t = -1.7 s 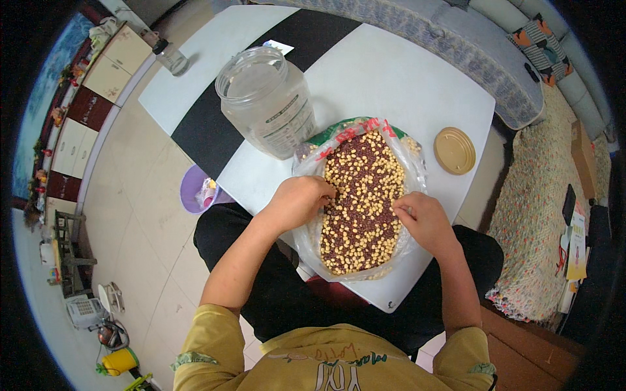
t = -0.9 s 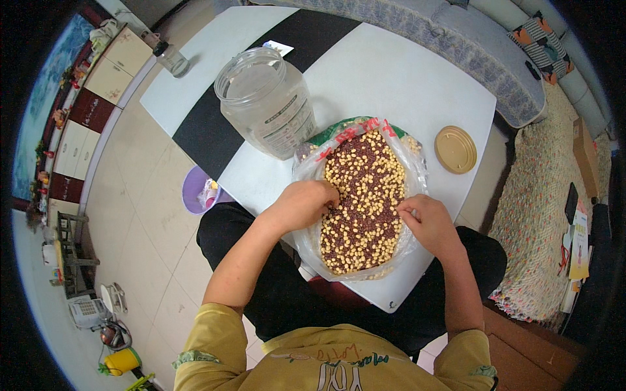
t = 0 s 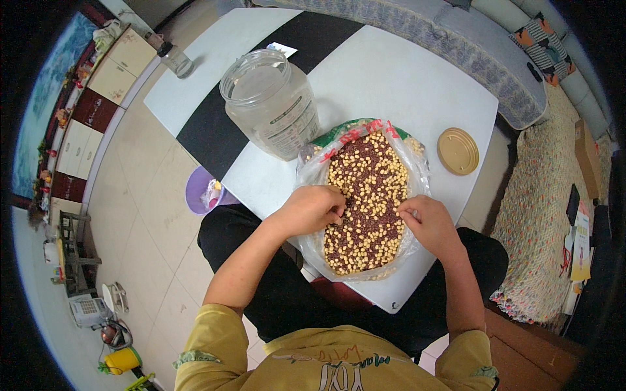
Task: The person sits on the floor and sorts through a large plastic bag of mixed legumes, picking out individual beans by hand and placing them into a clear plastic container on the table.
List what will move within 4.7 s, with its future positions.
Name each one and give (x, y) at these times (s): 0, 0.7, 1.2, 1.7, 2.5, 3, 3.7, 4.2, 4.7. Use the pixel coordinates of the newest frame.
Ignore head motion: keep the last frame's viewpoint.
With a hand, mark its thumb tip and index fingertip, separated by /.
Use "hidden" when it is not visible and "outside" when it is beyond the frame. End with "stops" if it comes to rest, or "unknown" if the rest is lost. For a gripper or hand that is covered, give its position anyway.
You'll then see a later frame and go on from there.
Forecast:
small bean: (340, 216) (224, 180) (172, 166) hidden hidden hidden hidden hidden hidden
small bean: hidden hidden hidden hidden hidden hidden (371, 215) (152, 177) hidden
left hand: (337, 221)/(335, 212) (221, 181)/(224, 178) (171, 169)/(170, 170) (326, 259)/(330, 244) (350, 223)/(352, 211) (370, 222)/(375, 213) (364, 217)/(363, 212) (150, 177)/(148, 176) (252, 193)/(257, 183)
right hand: (403, 215)/(404, 212) (404, 212)/(404, 207) (405, 207)/(405, 203) (404, 213)/(403, 207) (401, 209)/(402, 205) (404, 211)/(403, 206) (404, 209)/(404, 205) (408, 208)/(408, 204) (406, 200)/(405, 196)

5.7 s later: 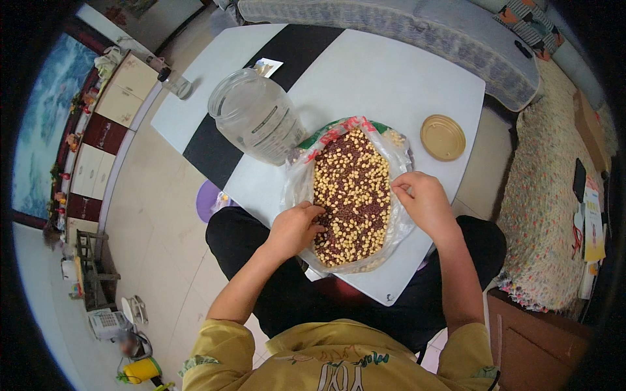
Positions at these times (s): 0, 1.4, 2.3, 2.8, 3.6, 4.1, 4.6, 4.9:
left hand: (322, 230)/(322, 215) (324, 223)/(325, 217) (286, 164)/(294, 147) (332, 218)/(331, 211) (319, 232)/(320, 222) (320, 231)/(322, 221) (324, 231)/(327, 224) (320, 230)/(322, 224)

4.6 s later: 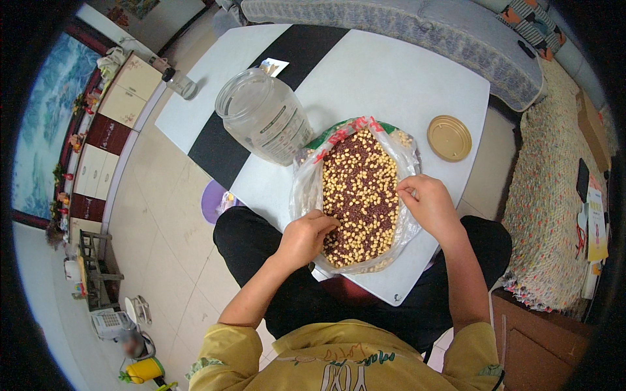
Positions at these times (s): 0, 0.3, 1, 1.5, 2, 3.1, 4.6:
small bean: hidden (336, 232) (281, 116) hidden hidden hidden hidden
left hand: (332, 232)/(335, 224) (328, 230)/(330, 224) (272, 139)/(284, 125) (347, 222)/(350, 209) (327, 224)/(330, 206) (346, 219)/(351, 211) (345, 224)/(353, 217)

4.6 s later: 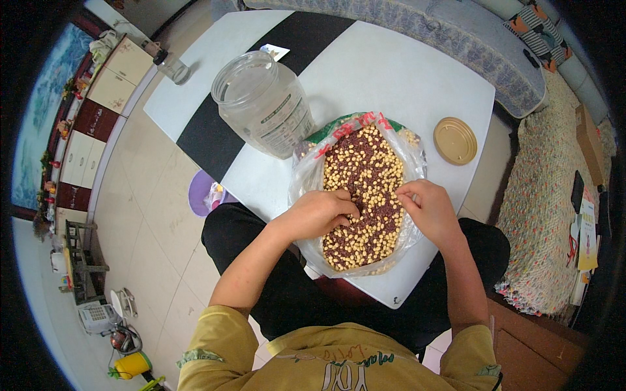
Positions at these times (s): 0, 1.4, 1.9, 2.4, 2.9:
left hand: (345, 224)/(354, 217) (225, 68)/(226, 55) (327, 181)/(328, 170) (356, 178)/(357, 168) (358, 177)/(358, 170)

